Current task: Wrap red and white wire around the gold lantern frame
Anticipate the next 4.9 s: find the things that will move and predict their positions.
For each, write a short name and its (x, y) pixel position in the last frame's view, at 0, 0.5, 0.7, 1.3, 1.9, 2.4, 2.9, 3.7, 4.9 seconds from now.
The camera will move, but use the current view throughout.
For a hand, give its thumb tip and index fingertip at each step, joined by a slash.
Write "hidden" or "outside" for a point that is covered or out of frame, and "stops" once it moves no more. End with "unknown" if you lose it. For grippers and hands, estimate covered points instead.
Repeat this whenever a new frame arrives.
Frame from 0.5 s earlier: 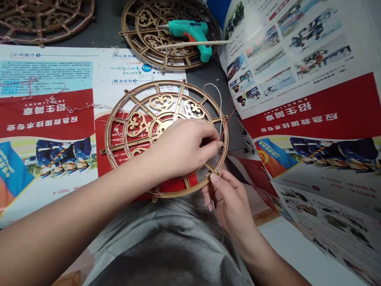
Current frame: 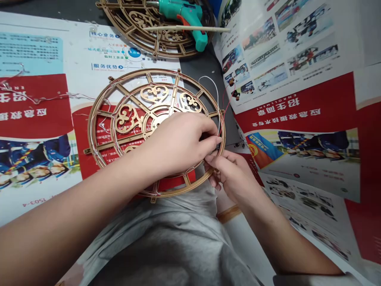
gold round lantern frame: (159, 126) (156, 125) (156, 126) (156, 126) (156, 125) (162, 126) (165, 126) (169, 128) (169, 127)
red and white wire: (219, 132) (220, 132) (221, 133) (220, 133) (221, 129) (225, 121) (227, 119) (225, 121) (224, 122)
left hand: (219, 139)/(214, 147) (216, 141)/(214, 145) (216, 140)/(213, 146) (215, 140)/(213, 146) (216, 138)/(214, 143) (219, 137)/(218, 143) (216, 133)/(214, 136) (185, 180)/(199, 165) (240, 241)/(233, 236)
right hand: (205, 156)/(208, 164) (204, 158)/(210, 166) (204, 157)/(210, 165) (204, 156)/(213, 166) (222, 132)/(221, 125) (218, 128)/(219, 125) (222, 122)/(222, 125) (218, 125)/(221, 127) (217, 127)/(219, 127)

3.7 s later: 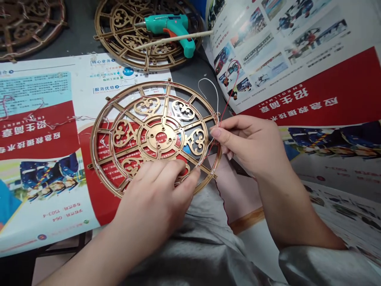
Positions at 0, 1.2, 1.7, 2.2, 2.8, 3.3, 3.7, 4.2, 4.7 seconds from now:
gold round lantern frame: (161, 138) (160, 138) (159, 142) (158, 145) (158, 149) (133, 142) hidden outside outside
red and white wire: (217, 126) (216, 126) (222, 133) (219, 140) (222, 144) (240, 135) outside outside outside
left hand: (182, 189)/(197, 172) (241, 260)/(236, 252) (208, 183)/(225, 182) (201, 181)/(223, 184) (208, 182)/(228, 186) (211, 199)/(227, 195) (51, 78)/(122, 106) (55, 37)/(100, 58) (20, 35)/(50, 30)
right hand: (210, 130)/(214, 131) (209, 132)/(212, 132) (215, 138)/(216, 139) (215, 147)/(215, 146) (217, 151)/(218, 149) (224, 143)/(226, 140) unknown

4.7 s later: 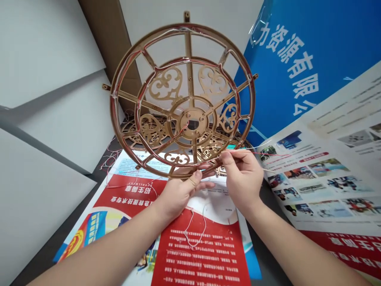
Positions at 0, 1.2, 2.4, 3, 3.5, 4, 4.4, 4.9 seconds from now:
gold round lantern frame: (193, 124) (191, 121) (183, 120) (182, 121) (182, 121) (182, 119) (182, 119) (193, 115)
red and white wire: (231, 152) (227, 150) (222, 152) (220, 153) (220, 155) (219, 156) (219, 156) (230, 154)
left hand: (204, 170)/(209, 165) (198, 165)/(198, 162) (192, 161)/(191, 161) (187, 158)/(187, 161) (186, 159)/(187, 162) (184, 160)/(187, 163) (185, 160)/(188, 164) (195, 163)/(199, 160)
right hand: (224, 153)/(226, 155) (220, 152)/(221, 153) (205, 160)/(207, 163) (205, 164)/(205, 164) (204, 165)/(206, 163) (204, 167)/(205, 164) (205, 167)/(206, 165) (212, 162)/(212, 161)

